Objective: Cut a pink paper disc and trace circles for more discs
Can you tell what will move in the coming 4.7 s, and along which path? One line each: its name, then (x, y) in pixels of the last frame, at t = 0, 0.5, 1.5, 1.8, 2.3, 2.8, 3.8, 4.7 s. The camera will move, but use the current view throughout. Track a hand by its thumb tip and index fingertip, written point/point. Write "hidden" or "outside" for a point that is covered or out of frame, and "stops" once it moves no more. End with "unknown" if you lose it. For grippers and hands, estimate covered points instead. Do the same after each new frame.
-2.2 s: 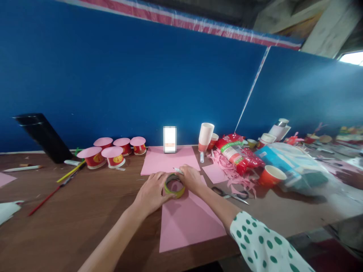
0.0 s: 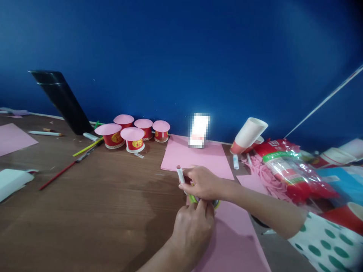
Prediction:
yellow-green tape roll: (204, 200) (204, 200) (205, 195) stops
white marker pen: (182, 179) (180, 181) (196, 165) (207, 167) (227, 178) (237, 199) (243, 226) (221, 184)
left hand: (203, 209)/(207, 212) (202, 209)/(206, 212) (210, 211)/(208, 215) (205, 210)/(207, 213) (204, 210)/(207, 211) (209, 210)/(205, 209) (210, 210)/(206, 207) (210, 208)/(207, 201)
right hand: (182, 185)/(187, 187) (181, 189)/(187, 189) (194, 170)/(196, 172) (203, 171)/(203, 173) (219, 182)/(220, 182) (230, 199)/(232, 200) (235, 223)/(236, 225) (211, 198)/(210, 175)

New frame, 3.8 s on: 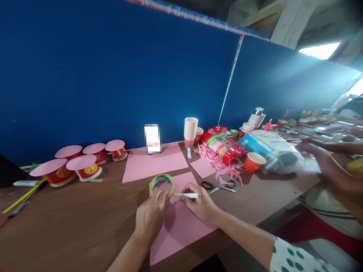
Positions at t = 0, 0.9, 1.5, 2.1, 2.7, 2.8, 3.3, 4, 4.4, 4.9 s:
white marker pen: (188, 196) (169, 174) (184, 175) (184, 223) (150, 219) (149, 219) (148, 218) (149, 219) (151, 218) (165, 216)
left hand: (166, 197)/(165, 197) (165, 195)/(165, 193) (155, 181)/(157, 179) (159, 177)/(160, 177) stops
right hand: (182, 196)/(184, 198) (163, 188)/(160, 171) (180, 179)/(174, 170) (176, 221)/(170, 214) (152, 215)/(147, 211) (151, 212)/(147, 208) (149, 208)/(147, 204) (151, 208)/(147, 205) (152, 211)/(149, 207) (168, 217)/(162, 212)

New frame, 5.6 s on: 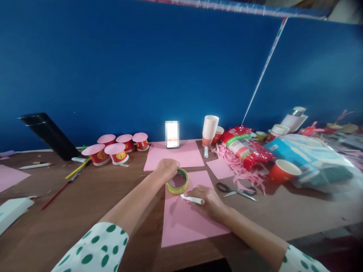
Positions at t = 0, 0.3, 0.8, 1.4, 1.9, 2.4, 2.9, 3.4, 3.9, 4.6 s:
yellow-green tape roll: (177, 181) (177, 181) (177, 181) (177, 181) (177, 181) (177, 181) (177, 181) (161, 167) (136, 177) (186, 198)
white marker pen: (193, 199) (195, 197) (198, 191) (204, 181) (210, 178) (201, 195) (200, 196) (206, 186) (200, 233) (212, 213)
left hand: (175, 170)/(175, 171) (175, 170)/(175, 171) (175, 170)/(175, 171) (176, 170)/(175, 171) (176, 170)/(176, 171) (176, 170)/(176, 171) (176, 170)/(176, 172) (163, 156)/(160, 157) (135, 165)/(135, 164) (184, 184)/(181, 185)
right hand: (189, 201)/(184, 197) (191, 199)/(187, 195) (194, 193)/(190, 189) (200, 181)/(198, 182) (207, 175)/(204, 178) (197, 198)/(192, 194) (198, 196)/(193, 195) (201, 186)/(195, 179) (208, 250)/(190, 237) (209, 223)/(199, 215)

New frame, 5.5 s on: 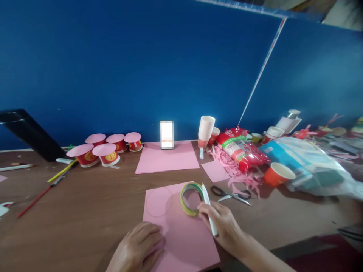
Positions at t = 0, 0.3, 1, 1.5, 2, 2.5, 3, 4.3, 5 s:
yellow-green tape roll: (192, 199) (191, 197) (183, 193) (182, 194) (184, 193) (184, 198) (184, 198) (184, 198) (178, 208)
white marker pen: (209, 209) (209, 208) (199, 202) (200, 202) (205, 201) (207, 244) (205, 242) (216, 216) (189, 198)
pink paper sheet with circle outlines: (178, 227) (178, 227) (178, 227) (178, 227) (178, 227) (163, 226) (161, 224) (149, 215) (146, 217)
left hand: (159, 248)/(164, 238) (161, 247)/(164, 239) (159, 247)/(164, 239) (160, 246)/(164, 238) (160, 246)/(164, 237) (134, 241)/(145, 227) (173, 221)/(169, 203) (138, 237)/(147, 211) (140, 238)/(147, 212)
right hand: (204, 215)/(200, 214) (202, 213)/(199, 213) (195, 208)/(192, 207) (196, 208)/(191, 208) (201, 209)/(193, 203) (205, 251)/(199, 250) (202, 249)/(196, 245) (211, 227)/(206, 219) (187, 211)/(181, 205)

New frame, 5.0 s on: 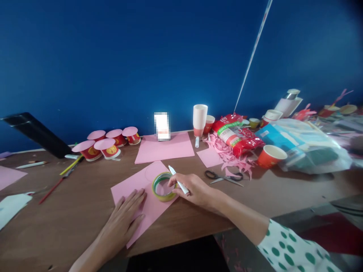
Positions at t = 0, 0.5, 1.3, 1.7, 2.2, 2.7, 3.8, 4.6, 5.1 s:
yellow-green tape roll: (165, 187) (161, 187) (156, 190) (160, 186) (160, 186) (160, 186) (171, 173) stops
white marker pen: (179, 180) (176, 185) (182, 178) (191, 181) (198, 186) (200, 186) (199, 166) (187, 158) (174, 154)
pink paper sheet with circle outlines: (143, 197) (143, 197) (143, 197) (147, 201) (155, 203) (165, 200) stops
left hand: (140, 216)/(145, 194) (141, 216)/(145, 194) (142, 216)/(146, 194) (153, 214)/(151, 196) (161, 222)/(160, 206) (175, 229)/(172, 208) (182, 183)/(182, 180) (194, 203)/(198, 201) (185, 188)/(189, 184)
right hand: (177, 191)/(171, 186) (175, 196)/(170, 193) (177, 193)/(172, 182) (186, 194)/(183, 186) (193, 197)/(190, 190) (194, 195)/(190, 189) (194, 172)/(191, 166) (183, 159)/(180, 157) (170, 155)/(167, 152)

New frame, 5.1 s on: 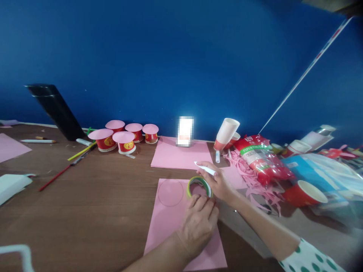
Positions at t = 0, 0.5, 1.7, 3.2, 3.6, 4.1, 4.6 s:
yellow-green tape roll: (199, 190) (197, 189) (190, 193) (197, 188) (200, 187) (203, 189) (204, 190)
white marker pen: (206, 169) (195, 171) (179, 185) (192, 167) (202, 167) (219, 177) (226, 192)
left hand: (213, 212)/(216, 208) (205, 204)/(209, 198) (207, 203)/(209, 195) (205, 204)/(210, 195) stops
right hand: (203, 169)/(197, 164) (192, 170)/(192, 177) (175, 189)/(183, 188) (188, 167)/(197, 172) (199, 167)/(203, 173) (214, 176)/(214, 181) (223, 191)/(221, 194)

